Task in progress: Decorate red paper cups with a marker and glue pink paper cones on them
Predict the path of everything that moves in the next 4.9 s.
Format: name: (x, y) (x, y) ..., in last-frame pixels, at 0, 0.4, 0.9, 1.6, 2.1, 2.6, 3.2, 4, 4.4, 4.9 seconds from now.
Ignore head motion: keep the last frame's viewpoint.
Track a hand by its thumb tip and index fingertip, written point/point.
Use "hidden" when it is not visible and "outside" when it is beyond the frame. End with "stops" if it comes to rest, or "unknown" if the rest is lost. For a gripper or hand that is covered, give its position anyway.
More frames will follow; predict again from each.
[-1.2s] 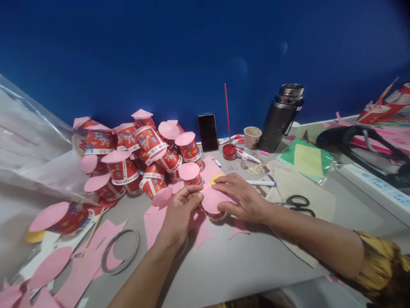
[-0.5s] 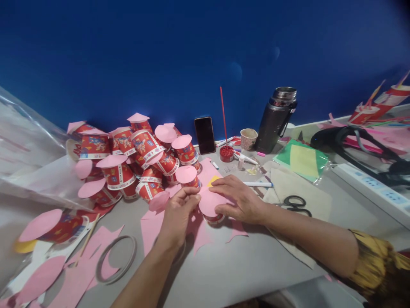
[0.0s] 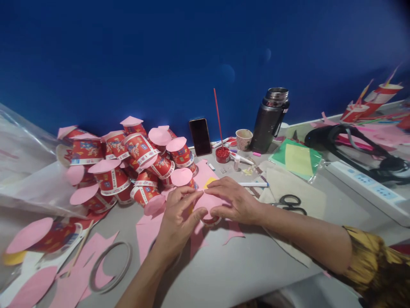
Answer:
left hand: (203, 205)/(204, 193) (204, 206)/(205, 194) (205, 207)/(204, 194) (199, 196)/(196, 193) (201, 198)/(197, 194) (202, 199)/(199, 195) (197, 199)/(202, 194) (205, 208)/(205, 193) stops
right hand: (209, 215)/(203, 193) (218, 186)/(222, 191) (211, 197)/(222, 200) (211, 199)/(221, 201) (209, 199)/(221, 200) (212, 198)/(212, 192) (213, 198)/(207, 194) (211, 188)/(219, 196) (206, 191)/(219, 196) (206, 191)/(219, 197)

